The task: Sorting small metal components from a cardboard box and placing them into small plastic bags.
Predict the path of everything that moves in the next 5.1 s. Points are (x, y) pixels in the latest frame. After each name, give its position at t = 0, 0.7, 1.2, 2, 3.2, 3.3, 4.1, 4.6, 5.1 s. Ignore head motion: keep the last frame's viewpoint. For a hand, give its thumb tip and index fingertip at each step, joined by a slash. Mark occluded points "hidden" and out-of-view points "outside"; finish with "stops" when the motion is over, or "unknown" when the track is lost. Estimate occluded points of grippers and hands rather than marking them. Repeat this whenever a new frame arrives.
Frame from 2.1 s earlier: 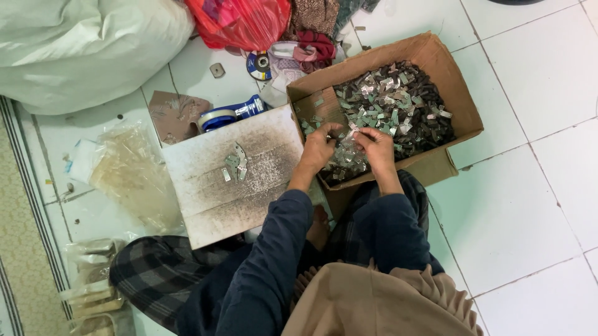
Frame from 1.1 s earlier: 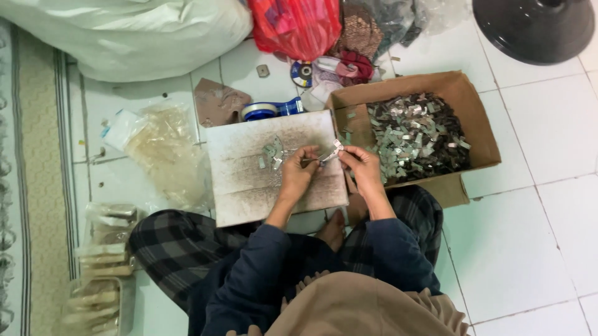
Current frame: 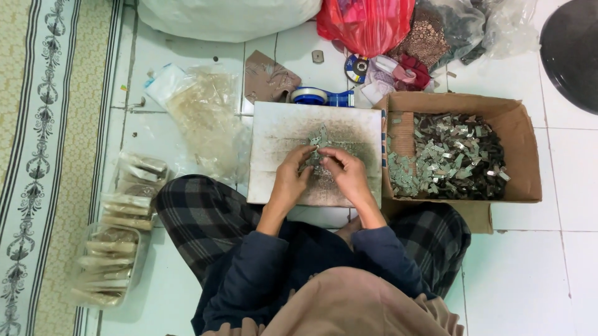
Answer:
small silvery metal pieces: hidden hidden hidden hidden (410, 165) (409, 165) (417, 163) (324, 160) (318, 151)
small dark scrap piece: hidden (496, 221) (504, 243) stops
left hand: (310, 167)/(316, 144) (374, 179)/(387, 166) (389, 174)/(392, 168) (391, 170)/(393, 173) (406, 175)/(404, 174) (405, 176)/(403, 174) (409, 166)/(409, 161) (318, 164)/(317, 161) (277, 158)/(276, 150)
right hand: (325, 159)/(320, 149) (514, 226)/(513, 215) (426, 170)/(427, 163) (417, 177)/(410, 171) (417, 166)/(417, 162) (416, 166)/(416, 163) (420, 158)/(423, 154) (326, 159)/(329, 143) (324, 156)/(322, 147)

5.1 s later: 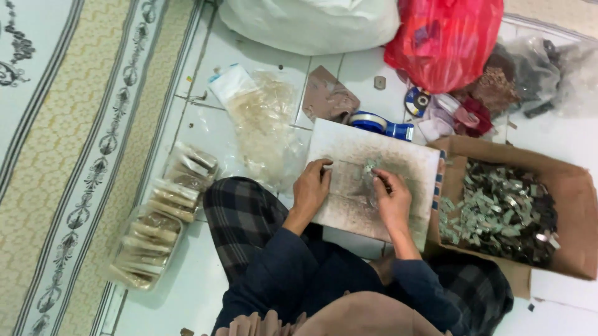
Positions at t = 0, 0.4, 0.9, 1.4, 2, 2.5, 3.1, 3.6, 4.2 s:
small clear plastic bag: hidden hidden hidden (265, 142) (335, 175) (350, 185) (401, 213) (458, 148) (384, 155)
left hand: (329, 171)/(330, 163) (252, 142)/(250, 133) (229, 137)/(226, 131) (244, 133)/(248, 126) (280, 160)/(279, 138) (288, 162)/(287, 139) (415, 193)/(409, 167) (428, 131)/(441, 116) (379, 138)/(385, 133)
right hand: (375, 180)/(375, 171) (289, 158)/(284, 153) (266, 171)/(261, 164) (270, 123)/(265, 121) (352, 164)/(335, 156) (378, 187)/(377, 182) (402, 193)/(413, 191) (485, 170)/(483, 165) (378, 185)/(386, 168)

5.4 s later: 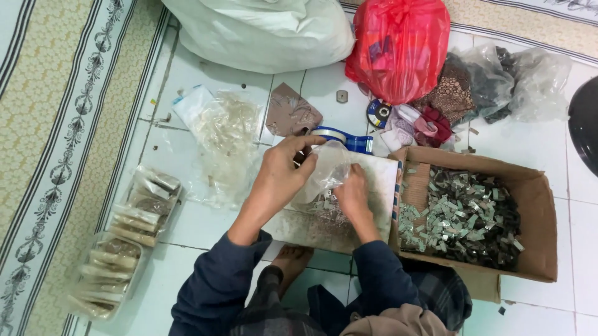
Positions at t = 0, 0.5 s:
right hand: (336, 178)/(340, 172) (382, 159)/(391, 145)

